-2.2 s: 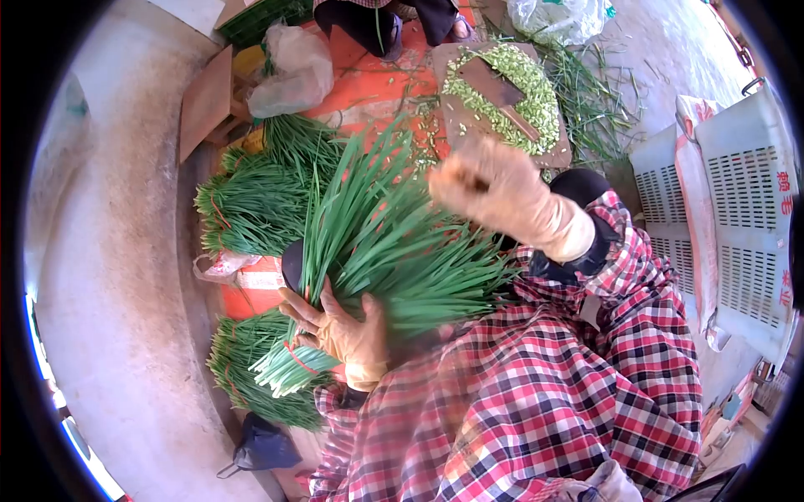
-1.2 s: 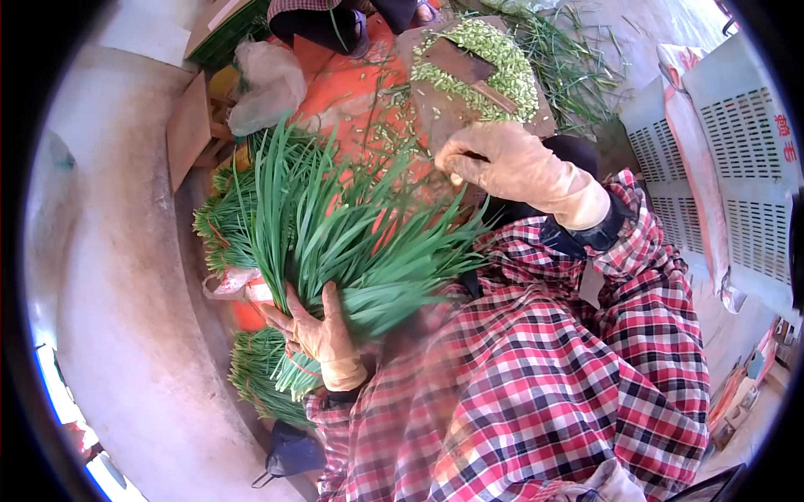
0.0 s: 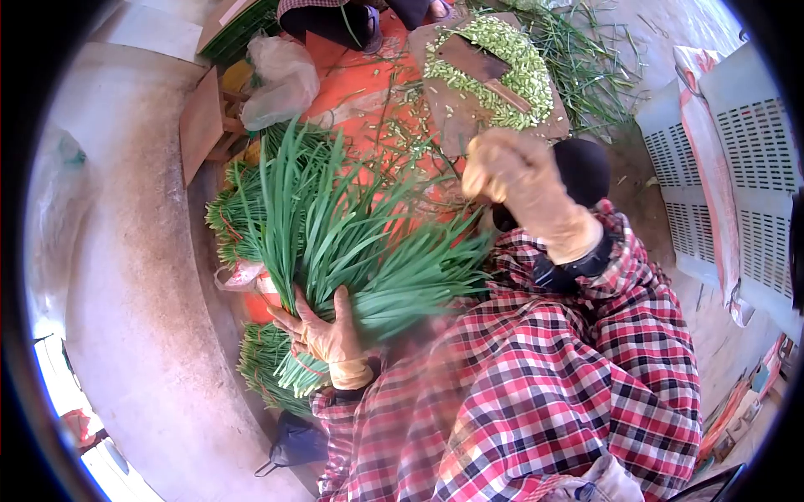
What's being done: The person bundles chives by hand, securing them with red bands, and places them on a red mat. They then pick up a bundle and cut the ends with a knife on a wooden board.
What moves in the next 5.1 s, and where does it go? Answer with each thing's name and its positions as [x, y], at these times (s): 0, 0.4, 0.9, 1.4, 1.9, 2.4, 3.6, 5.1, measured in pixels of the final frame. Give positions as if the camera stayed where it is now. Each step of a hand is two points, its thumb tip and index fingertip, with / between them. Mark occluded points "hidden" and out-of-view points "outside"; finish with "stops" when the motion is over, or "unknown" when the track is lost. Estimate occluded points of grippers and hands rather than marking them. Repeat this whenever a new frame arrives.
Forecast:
thick chive bundle with red band: [337, 261] [342, 272] [344, 264] [370, 272] [377, 293] [333, 282] [260, 274] [255, 260]
left hand: [341, 287]/[294, 284] [350, 286]/[302, 281] [337, 277]/[295, 279] [384, 276]/[330, 259] [358, 378]/[367, 356] [259, 350]/[276, 298] [182, 301]/[164, 248] [195, 329]/[153, 262]
right hand: [463, 181]/[459, 185] [370, 205]/[356, 185] [441, 254]/[403, 181] [387, 126]/[376, 110] [377, 281]/[316, 229] [345, 309]/[305, 247] [354, 365]/[334, 345] [305, 331]/[289, 290]

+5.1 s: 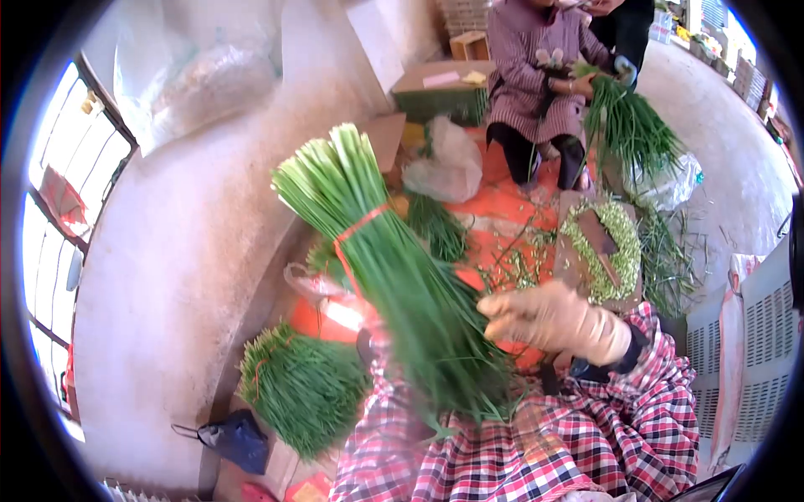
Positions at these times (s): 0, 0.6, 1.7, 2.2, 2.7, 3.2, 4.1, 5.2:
thick chive bundle with red band: [396, 276] [516, 260] [476, 287] [427, 226] stops
chive bundle with red band: [320, 355] [320, 355] [320, 355] [320, 355] [325, 360] [326, 365] [356, 281] [511, 273]
left hand: [369, 273]/[382, 203] [519, 314]/[501, 255] [423, 234]/[435, 236] [353, 278]/[370, 282] [307, 344]/[286, 342] [300, 338]/[281, 346] [347, 303]/[320, 273] [477, 213]/[474, 201]
right hand: [500, 322]/[489, 297] [515, 298]/[524, 243] [459, 280]/[452, 257] [439, 245]/[429, 222] [438, 291]/[433, 273] [473, 308]/[476, 294] [354, 283]/[347, 255] [501, 261]/[520, 210]

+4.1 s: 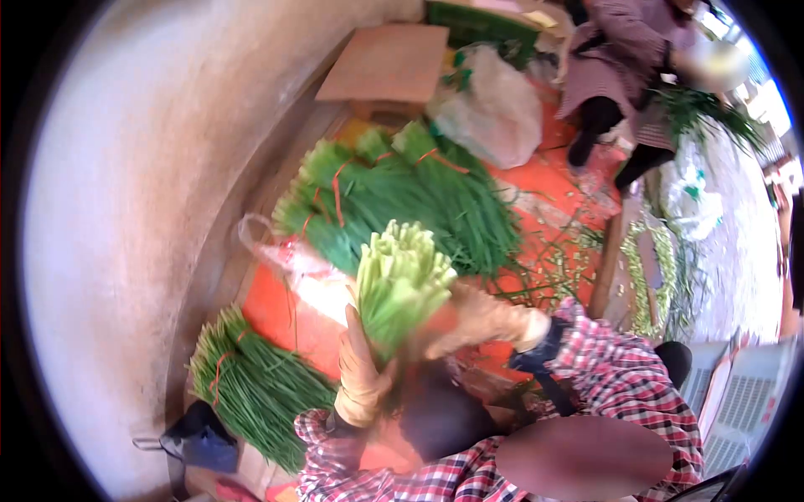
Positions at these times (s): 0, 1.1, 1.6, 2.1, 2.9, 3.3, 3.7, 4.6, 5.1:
chive bundle with red band: [402, 307] [666, 375] [670, 377] [668, 380] [649, 320] [622, 319] [589, 314] [578, 320] [575, 322]
cleaver with wooden handle: [651, 271] [651, 271] [651, 271] [651, 271] [646, 268] [648, 289] [679, 304] [658, 322] [653, 314]
left hand: [393, 351]/[348, 305] [704, 338]/[699, 312] [758, 370]/[785, 282] [702, 377]/[709, 317] [686, 292]/[677, 274] [663, 302]/[651, 279] [627, 325]/[620, 290] [628, 317]/[621, 303] [628, 321]/[620, 294]
right hand: [431, 344]/[412, 284] [681, 380]/[706, 317] [691, 382]/[705, 337] [689, 387]/[711, 317] [647, 294]/[657, 279] [655, 319]/[652, 310] [679, 335]/[682, 332] [667, 350]/[670, 350] [664, 343]/[667, 344]

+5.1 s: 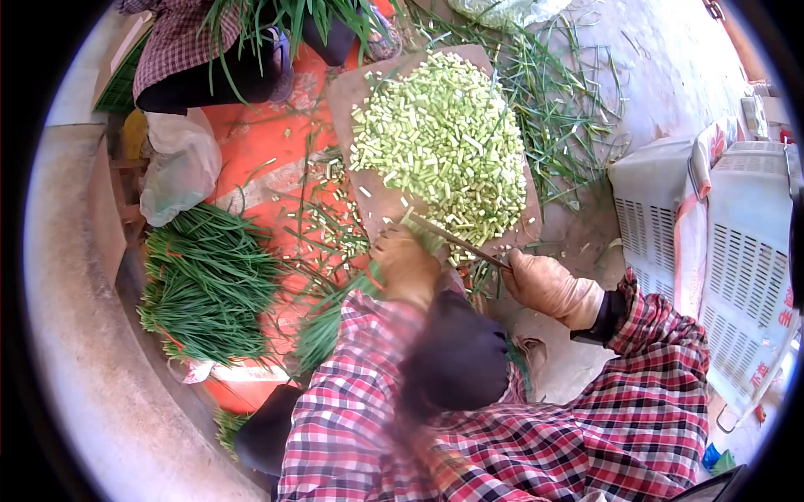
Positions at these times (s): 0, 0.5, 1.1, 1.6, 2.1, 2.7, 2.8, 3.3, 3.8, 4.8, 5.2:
chive bundle with red band: [356, 295] [355, 290] [287, 427] outside [300, 498] outside outside [307, 498] [327, 498] outside outside
cleaver with wooden handle: [452, 238] [386, 198] [386, 160] [381, 250] stops
left hand: [438, 245]/[393, 225] [437, 251]/[398, 232] [305, 413]/[233, 382] outside outside/[233, 488] outside/[287, 495] outside outside/[297, 488] outside/[317, 475] outside outside
right hand: [506, 271]/[517, 266] [428, 225]/[439, 218] [401, 223]/[391, 192] outside outside/[291, 462] outside outside unknown

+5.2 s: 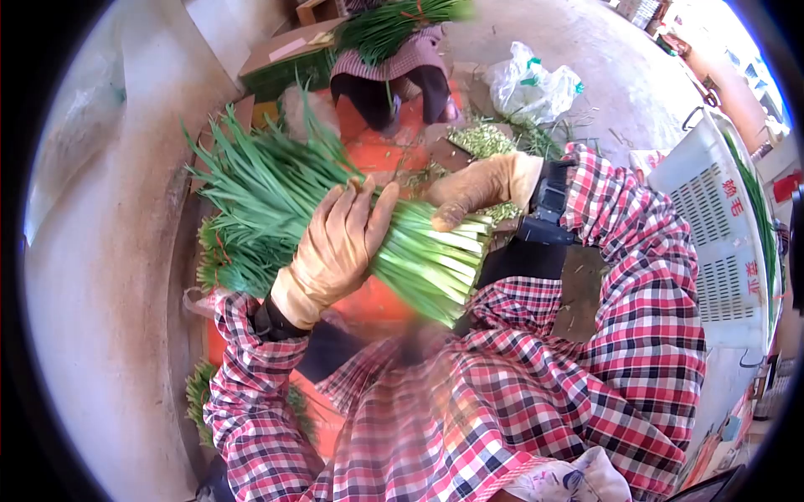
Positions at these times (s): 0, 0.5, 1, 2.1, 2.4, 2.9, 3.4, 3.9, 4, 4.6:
chive bundle with red band: [337, 226] [353, 194] [320, 202] [323, 338] [321, 329] [328, 332] [326, 330] [323, 331] [320, 331] [352, 324]
left hand: [364, 230]/[388, 185] [313, 258]/[317, 250] [279, 193]/[320, 174] [333, 388]/[324, 373] [341, 393]/[331, 374] [329, 387]/[331, 373] [341, 385]/[338, 370] [324, 380]/[326, 369] [317, 378]/[317, 359] [313, 373]/[291, 345]
right hand: [432, 233]/[428, 246] [413, 268]/[381, 221] [386, 316]/[348, 274] [425, 244]/[419, 238] [347, 327]/[383, 314] [398, 262]/[405, 249] [340, 321]/[340, 306] [360, 346]/[350, 298] [359, 359]/[349, 311] [350, 280]/[334, 270]

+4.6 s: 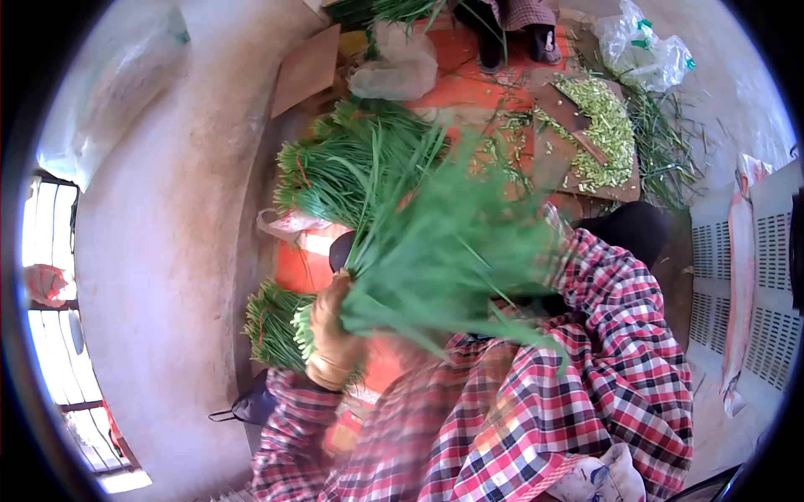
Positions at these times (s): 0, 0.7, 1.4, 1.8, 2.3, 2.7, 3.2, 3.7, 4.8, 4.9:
chive bundle with red band: [421, 270] [429, 273] [422, 276] [423, 271] [306, 226] [327, 149] [379, 176] [318, 248] [311, 145] [311, 145]
left hand: [369, 313]/[353, 283] [394, 320]/[394, 297] [406, 315]/[400, 300] [401, 331]/[385, 294] [290, 273]/[297, 256] [286, 159]/[321, 144] [358, 198]/[385, 186] [298, 269]/[314, 241] [284, 180]/[308, 157] [313, 189]/[327, 150]
right hand: [427, 224]/[411, 210] [557, 115]/[559, 120] [439, 214]/[462, 212] [555, 164]/[555, 169] [558, 173]/[559, 163] [405, 250]/[404, 201] [410, 210]/[424, 182] [389, 283]/[379, 251] [405, 208]/[400, 197] [418, 226]/[406, 212]

